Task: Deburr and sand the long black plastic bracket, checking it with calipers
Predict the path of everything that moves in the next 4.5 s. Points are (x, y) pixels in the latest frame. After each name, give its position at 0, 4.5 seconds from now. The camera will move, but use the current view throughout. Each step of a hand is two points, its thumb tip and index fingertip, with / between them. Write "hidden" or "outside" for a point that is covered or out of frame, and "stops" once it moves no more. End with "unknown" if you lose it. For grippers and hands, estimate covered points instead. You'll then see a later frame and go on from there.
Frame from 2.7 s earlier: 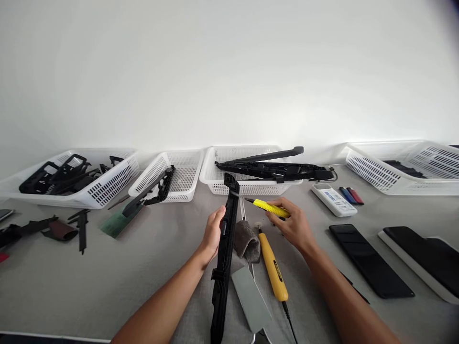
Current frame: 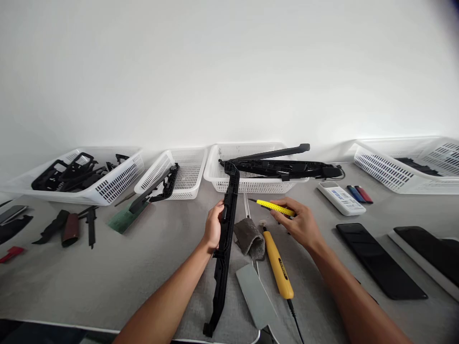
long black plastic bracket: (224, 244) (224, 222)
yellow utility knife: (273, 206) (267, 216)
left hand: (222, 205)/(224, 204) (215, 193)/(226, 198)
right hand: (270, 210)/(269, 207) (266, 219)/(266, 219)

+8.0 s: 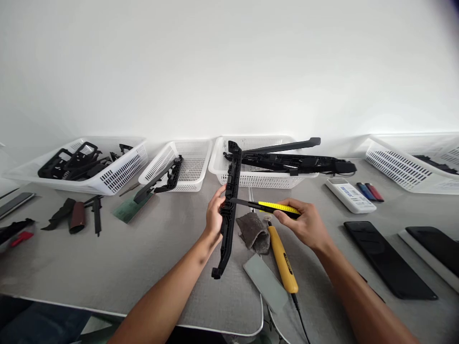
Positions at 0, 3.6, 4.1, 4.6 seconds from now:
right hand: (273, 212)/(275, 216) (277, 212)/(274, 213) (276, 209)/(271, 205) (275, 218)/(272, 218)

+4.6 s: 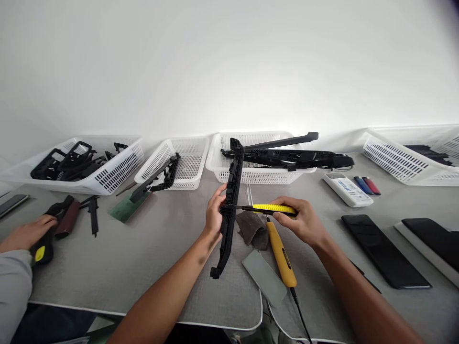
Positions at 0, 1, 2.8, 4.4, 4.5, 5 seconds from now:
long black plastic bracket: (229, 205) hidden (228, 205) hidden (233, 210) (236, 217)
yellow utility knife: (269, 208) (266, 207) (269, 210) (274, 200) (278, 197) (281, 198)
right hand: (273, 214)/(270, 214) (270, 212)/(265, 212) (274, 215)/(269, 215) (279, 205)/(274, 205) (281, 202)/(276, 202) (285, 203)/(279, 202)

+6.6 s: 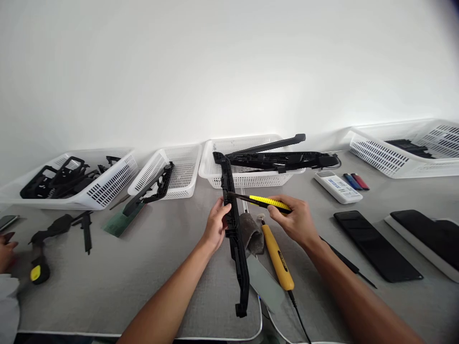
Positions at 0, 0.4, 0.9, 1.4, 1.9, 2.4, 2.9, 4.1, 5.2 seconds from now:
long black plastic bracket: (235, 229) (231, 233) (232, 246) (230, 251) (230, 252) (230, 252) (230, 252) (231, 260) (224, 260)
yellow utility knife: (266, 202) (269, 200) (271, 199) (272, 200) (267, 202) (268, 202) (268, 200) (277, 199) (282, 194)
left hand: (233, 204)/(233, 201) (234, 204)/(233, 208) (238, 211)/(240, 210) (238, 209)/(237, 220) (238, 210)/(236, 222) (239, 211)/(237, 223) (239, 211)/(238, 223) (239, 205)/(242, 214) (241, 210)/(247, 207)
right hand: (270, 206)/(265, 206) (272, 206)/(268, 205) (275, 204)/(271, 204) (275, 205)/(270, 204) (271, 206)/(266, 206) (272, 207)/(267, 206) (272, 206)/(267, 205) (280, 201)/(277, 200) (285, 199)/(281, 198)

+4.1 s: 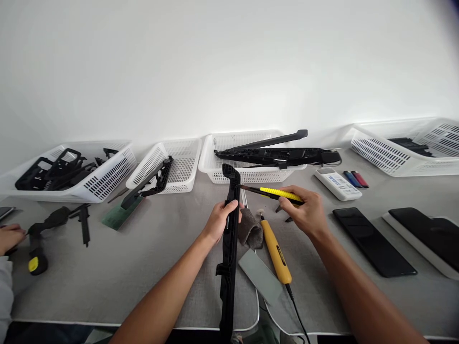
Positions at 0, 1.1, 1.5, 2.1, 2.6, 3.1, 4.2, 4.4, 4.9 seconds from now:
long black plastic bracket: (229, 253) (223, 253) (224, 253) (234, 255) (231, 257) (224, 267) stops
yellow utility knife: (277, 194) (282, 189) (277, 192) (266, 195) (275, 192) stops
left hand: (238, 199)/(242, 209) (240, 205)/(247, 202) (239, 204)/(245, 201) (237, 199)/(236, 205) (240, 203)/(239, 204) (234, 197)/(236, 211) (236, 200)/(238, 200) (237, 201)/(240, 204) (234, 196)/(241, 204)
right hand: (280, 197)/(276, 196) (284, 194)/(281, 194) (280, 197)/(276, 196) (270, 199)/(266, 197) (276, 195)/(273, 195) (279, 198)/(276, 198) stops

